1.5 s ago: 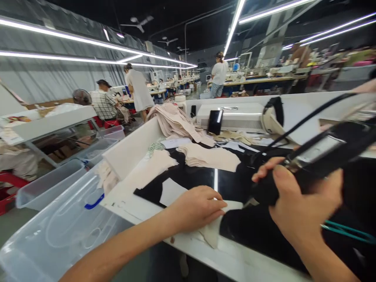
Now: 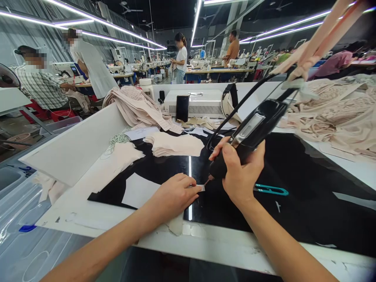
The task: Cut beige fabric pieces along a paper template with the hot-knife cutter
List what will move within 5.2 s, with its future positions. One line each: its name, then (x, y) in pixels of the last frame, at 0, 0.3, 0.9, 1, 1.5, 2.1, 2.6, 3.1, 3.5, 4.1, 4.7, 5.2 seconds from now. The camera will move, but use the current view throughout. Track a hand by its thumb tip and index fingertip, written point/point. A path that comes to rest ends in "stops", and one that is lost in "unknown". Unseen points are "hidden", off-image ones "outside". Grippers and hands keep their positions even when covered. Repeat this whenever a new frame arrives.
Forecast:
black hot-knife cutter: (250, 135) (251, 137) (251, 136) (252, 137) (253, 138) (253, 139) (237, 137) (246, 138) (251, 138) (257, 141) (251, 148) (250, 151)
beige fabric piece with white paper template: (162, 197) (162, 197) (161, 196) (162, 196) (163, 196) (163, 196) (163, 196) (163, 196) (163, 196) (164, 196) (168, 197) (169, 194)
left hand: (197, 193)/(200, 190) (197, 193)/(201, 189) (195, 193)/(199, 190) (193, 193)/(195, 192) (189, 193)/(190, 197) (189, 195)/(194, 197) (188, 194)/(195, 197) (188, 196)/(194, 198) (189, 195)/(193, 198) (188, 195)/(193, 199) (182, 196)/(188, 194) (178, 193)/(184, 193)
right hand: (220, 142)/(236, 141) (220, 146)/(235, 145) (217, 144)/(236, 142) (217, 145)/(237, 143) (219, 146)/(238, 145) (220, 145)/(238, 147) (207, 145)/(225, 145) (216, 144)/(233, 144) (219, 146)/(234, 147) (223, 148)/(239, 149) (216, 152)/(234, 155) (214, 158)/(235, 159)

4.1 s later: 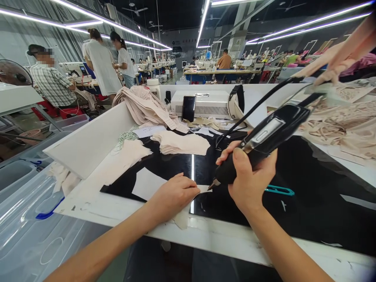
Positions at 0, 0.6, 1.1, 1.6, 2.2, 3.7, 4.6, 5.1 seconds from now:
black hot-knife cutter: (264, 140) (257, 147) (257, 150) (256, 152) (262, 152) (243, 138) (239, 143) (241, 144)
left hand: (194, 192)/(198, 196) (187, 193)/(193, 192) (183, 190)/(189, 191) (181, 190)/(187, 192) (179, 190)/(186, 193) (203, 229)/(201, 195) (195, 213)/(193, 197) (194, 225)/(194, 200)
right hand: (230, 146)/(245, 148) (223, 151)/(241, 154) (221, 156)/(242, 157) (221, 157)/(242, 159) (225, 157)/(243, 160) (213, 144)/(227, 146) (205, 153)/(226, 151) (208, 152)/(226, 153)

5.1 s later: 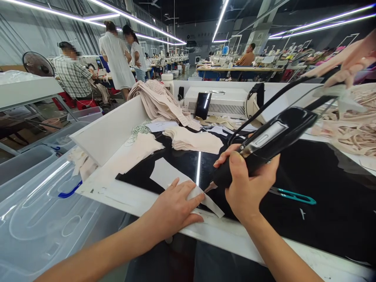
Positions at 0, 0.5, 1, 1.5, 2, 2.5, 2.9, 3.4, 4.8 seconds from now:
black hot-knife cutter: (266, 143) (255, 138) (248, 136) (291, 147) (286, 153) (286, 152) (281, 153) (281, 153) (266, 143)
beige fabric piece with white paper template: (182, 184) (182, 184) (183, 183) (179, 181) (176, 183) (175, 184) (174, 185) stops
left hand: (201, 221)/(203, 197) (203, 221)/(203, 197) (188, 198)/(198, 195) (187, 188)/(191, 187) (186, 187)/(188, 183) (185, 187)/(187, 184) (183, 187)/(182, 187) (203, 205)/(203, 209) (196, 204)/(204, 201)
right hand: (228, 148)/(247, 152) (222, 144)/(239, 146) (217, 141)/(236, 141) (244, 154)/(265, 151) (239, 161)/(256, 157) (238, 160)/(255, 157) (236, 162)/(252, 160) (237, 161)/(253, 160) (225, 152)/(245, 147)

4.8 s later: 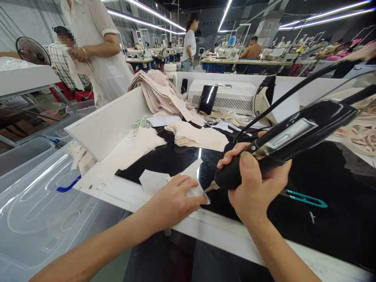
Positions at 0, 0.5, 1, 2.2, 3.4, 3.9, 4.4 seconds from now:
black hot-knife cutter: (284, 141) (270, 136) (283, 142) (262, 132) (282, 141) (270, 135) (261, 133)
beige fabric piece with white paper template: (176, 184) (176, 184) (178, 192) (180, 193) (187, 201) stops
left hand: (198, 202)/(206, 199) (201, 207)/(207, 201) (204, 204)/(202, 200) (199, 203)/(203, 196) (193, 201)/(199, 193) stops
right hand: (234, 150)/(257, 145) (230, 144)/(247, 143) (233, 151)/(253, 149) (224, 140)/(242, 140) (234, 149)/(254, 146) (228, 143)/(248, 143) (225, 138)/(241, 140)

